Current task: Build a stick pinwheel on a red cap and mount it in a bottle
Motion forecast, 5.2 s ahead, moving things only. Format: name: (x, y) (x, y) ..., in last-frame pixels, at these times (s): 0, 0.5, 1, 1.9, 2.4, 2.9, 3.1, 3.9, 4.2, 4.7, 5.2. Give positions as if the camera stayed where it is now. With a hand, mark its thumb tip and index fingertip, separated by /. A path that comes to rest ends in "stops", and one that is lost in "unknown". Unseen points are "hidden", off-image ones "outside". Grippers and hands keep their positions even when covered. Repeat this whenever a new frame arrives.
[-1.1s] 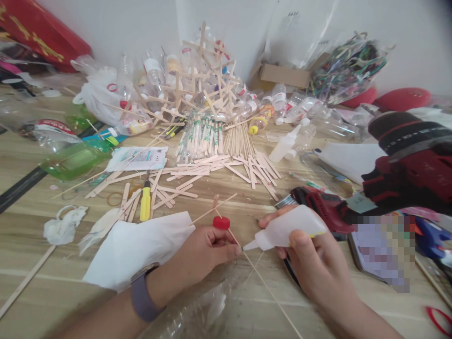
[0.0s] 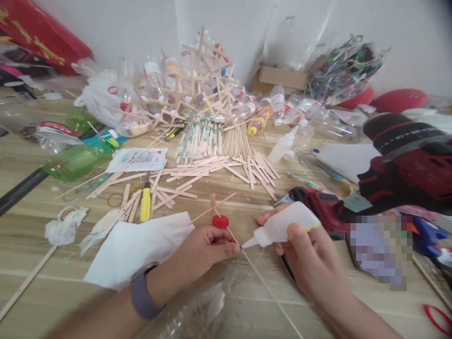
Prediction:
white glue bottle with yellow label: (286, 224) (282, 222) (278, 220) (288, 225) (297, 228) (296, 230) (293, 231) stops
stick pinwheel with red cap: (220, 222) (220, 221) (220, 221) (215, 211) (218, 211) (220, 212) (220, 212) stops
left hand: (246, 248)/(235, 255) (243, 250)/(235, 253) (242, 251)/(235, 254) (237, 231)/(230, 244) (239, 231)/(233, 242) (239, 232)/(233, 244) (240, 232)/(234, 244) (241, 235)/(235, 245) (242, 235)/(235, 245) stops
right hand: (288, 221)/(275, 216) (288, 216)/(271, 221) (283, 211)/(268, 216) (294, 220)/(275, 217) (299, 229)/(288, 214) (295, 234)/(284, 219) (291, 234)/(278, 220) (289, 236)/(272, 226) (287, 233)/(276, 220) (286, 236)/(280, 219) (283, 235)/(275, 218)

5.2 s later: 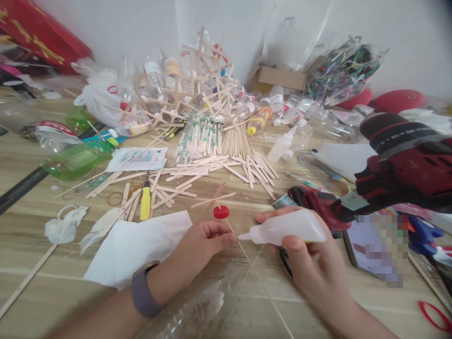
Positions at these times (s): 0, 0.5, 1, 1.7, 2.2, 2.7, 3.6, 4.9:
white glue bottle with yellow label: (287, 227) (288, 226) (300, 224) (286, 225) stops
right hand: (280, 232)/(273, 216) (281, 233)/(275, 218) (298, 228)/(286, 216) (279, 228)/(273, 217) (275, 232)/(271, 217) stops

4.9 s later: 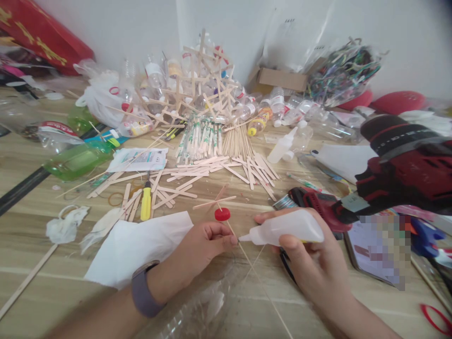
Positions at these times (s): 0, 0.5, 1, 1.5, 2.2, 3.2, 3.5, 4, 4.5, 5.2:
white glue bottle with yellow label: (286, 228) (285, 223) (283, 221) (282, 220) (281, 218) (280, 221) (278, 222) (275, 222) (291, 233) (289, 238)
left hand: (245, 240)/(233, 247) (244, 238)/(233, 246) (243, 240)/(234, 247) (245, 240)/(232, 247) (242, 240)/(234, 246) (241, 241)/(234, 240) (238, 238)/(235, 237) (236, 232)/(231, 238) (237, 233)/(228, 238) (237, 231)/(226, 237)
right hand: (276, 231)/(272, 222) (278, 224)/(273, 220) (277, 220)/(269, 216) (281, 217)/(269, 215) (284, 215)/(270, 214) (283, 213)/(269, 225) (280, 211)/(269, 229) (274, 210)/(266, 228) (289, 232)/(280, 226) (282, 238)/(284, 230)

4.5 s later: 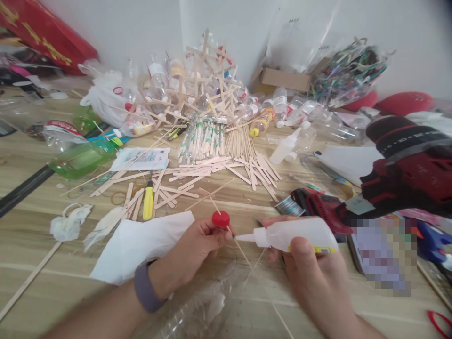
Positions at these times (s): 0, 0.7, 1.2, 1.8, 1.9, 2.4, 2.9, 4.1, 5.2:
white glue bottle with yellow label: (294, 235) (292, 240) (285, 231) (275, 224) (274, 224) (274, 220) (292, 233) (284, 229) (278, 222)
stick pinwheel with red cap: (220, 219) (220, 219) (217, 217) (215, 214) (216, 214) (213, 211) (217, 212) stops
left hand: (239, 234)/(230, 239) (239, 232)/(228, 238) (237, 231)/(224, 237) (233, 228)/(225, 232) (234, 229)/(224, 232) (231, 228)/(226, 233) (237, 230)/(226, 236) (237, 231)/(225, 237) (238, 234)/(224, 239)
right hand: (292, 234)/(283, 228) (286, 240)/(287, 232) (286, 229)/(271, 225) (281, 215)/(263, 225) (279, 214)/(262, 223) (277, 210)/(265, 219) (285, 232)/(282, 226) (279, 228)/(273, 221) (281, 216)/(269, 220)

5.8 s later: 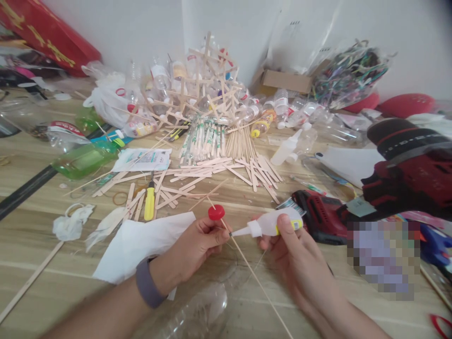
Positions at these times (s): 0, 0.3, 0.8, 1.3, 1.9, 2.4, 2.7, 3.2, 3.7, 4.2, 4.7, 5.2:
white glue bottle with yellow label: (274, 223) (270, 223) (269, 223) (274, 224) (280, 226) (271, 223) (272, 221) (286, 221) (273, 225) (290, 237) (267, 260) (277, 251)

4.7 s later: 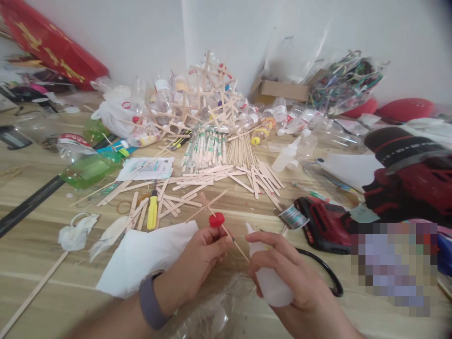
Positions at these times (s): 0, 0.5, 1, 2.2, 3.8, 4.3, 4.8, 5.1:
white glue bottle with yellow label: (270, 271) (279, 262) (283, 260) (285, 245) (282, 259) (282, 262) (285, 258) (280, 253)
left hand: (239, 238)/(230, 244) (237, 238)/(233, 241) (238, 231)/(230, 245) (240, 241)/(228, 255) (240, 242)/(229, 252) (240, 243)/(227, 255) stops
right hand: (269, 277)/(254, 283) (256, 259)/(262, 261) (255, 259)/(266, 252) (271, 250)/(272, 233) (266, 273)/(266, 244) (264, 276)/(265, 246) (271, 267)/(271, 242) (269, 266)/(268, 241)

